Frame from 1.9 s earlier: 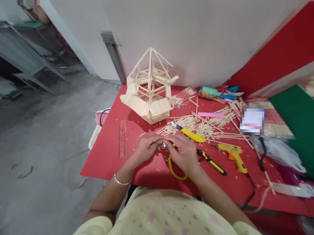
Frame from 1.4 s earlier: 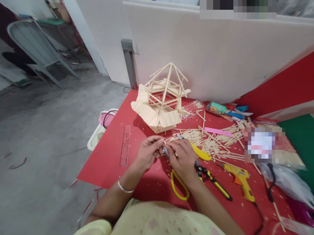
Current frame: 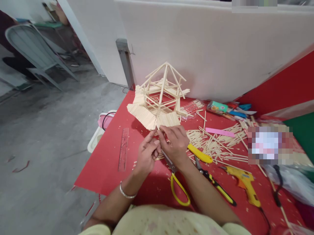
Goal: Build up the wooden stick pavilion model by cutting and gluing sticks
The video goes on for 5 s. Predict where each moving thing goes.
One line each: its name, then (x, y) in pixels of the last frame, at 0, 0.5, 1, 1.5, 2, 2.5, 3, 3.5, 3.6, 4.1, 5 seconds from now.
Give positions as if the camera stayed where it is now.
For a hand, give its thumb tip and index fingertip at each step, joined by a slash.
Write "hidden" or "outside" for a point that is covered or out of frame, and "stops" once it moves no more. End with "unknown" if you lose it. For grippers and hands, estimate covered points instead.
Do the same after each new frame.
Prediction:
yellow hot glue gun: (244, 178) (244, 178) (244, 178) (247, 167) (252, 149) (195, 127) (193, 127) (193, 128) (193, 128) (192, 128) (184, 115)
short wooden stick piece: (157, 129) (157, 128) (165, 149) (188, 162) (163, 146) (161, 139) (162, 138) (162, 139) (162, 139) (162, 138) (157, 131)
left hand: (158, 140)/(157, 131) (158, 140)/(156, 131) (167, 154)/(165, 155) (188, 168)/(184, 167) (167, 151)/(163, 149) (162, 143)/(162, 145) (162, 142)/(163, 145) (161, 142)/(163, 146) (161, 142)/(163, 145) (161, 142)/(163, 145) (159, 134)/(160, 137)
right hand: (160, 133)/(160, 127) (160, 134)/(159, 127) (168, 161)/(165, 154) unknown

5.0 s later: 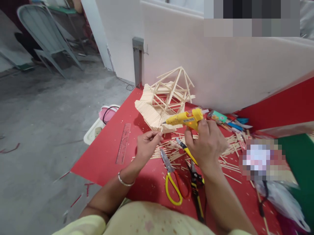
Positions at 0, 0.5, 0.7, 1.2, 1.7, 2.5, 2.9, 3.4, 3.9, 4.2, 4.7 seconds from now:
yellow hot glue gun: (188, 118) (186, 118) (185, 118) (187, 118) (187, 118) (189, 124) (189, 124) (190, 125) (189, 120) stops
right hand: (191, 130)/(197, 117) (189, 129)/(194, 116) (189, 129)/(195, 116) (189, 127)/(195, 116) (188, 128)/(195, 118) (191, 133)/(197, 124) (191, 134)/(197, 124) (193, 136)/(198, 125) (189, 130)/(197, 119) stops

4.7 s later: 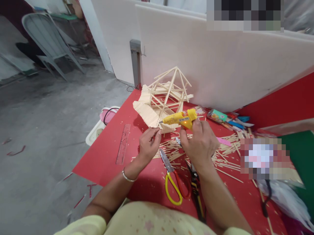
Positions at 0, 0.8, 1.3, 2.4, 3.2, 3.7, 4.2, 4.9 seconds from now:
yellow hot glue gun: (184, 118) (184, 118) (186, 120) (201, 138) (242, 203) stops
right hand: (185, 129)/(193, 117) (186, 129)/(194, 119) (187, 130)/(195, 120) (197, 149)/(206, 143) (240, 211)/(241, 212) (180, 140)/(179, 135) (165, 132)/(169, 126) (165, 129)/(166, 127)

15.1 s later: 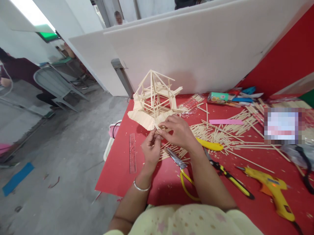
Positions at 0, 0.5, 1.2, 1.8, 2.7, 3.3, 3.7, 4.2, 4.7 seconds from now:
left hand: (159, 136)/(157, 128) (157, 136)/(157, 130) (155, 144)/(160, 138) (159, 142)/(163, 138) (161, 141)/(164, 145) (156, 137)/(158, 144) (159, 137)/(160, 134) (157, 136)/(158, 136) (154, 136)/(155, 137)
right hand: (160, 130)/(159, 127) (162, 125)/(160, 122) (168, 120)/(164, 116) (168, 120)/(164, 117) (169, 120)/(166, 116) (181, 124)/(178, 121) (189, 136)/(187, 134) (188, 145)/(186, 145) (177, 144)/(176, 144)

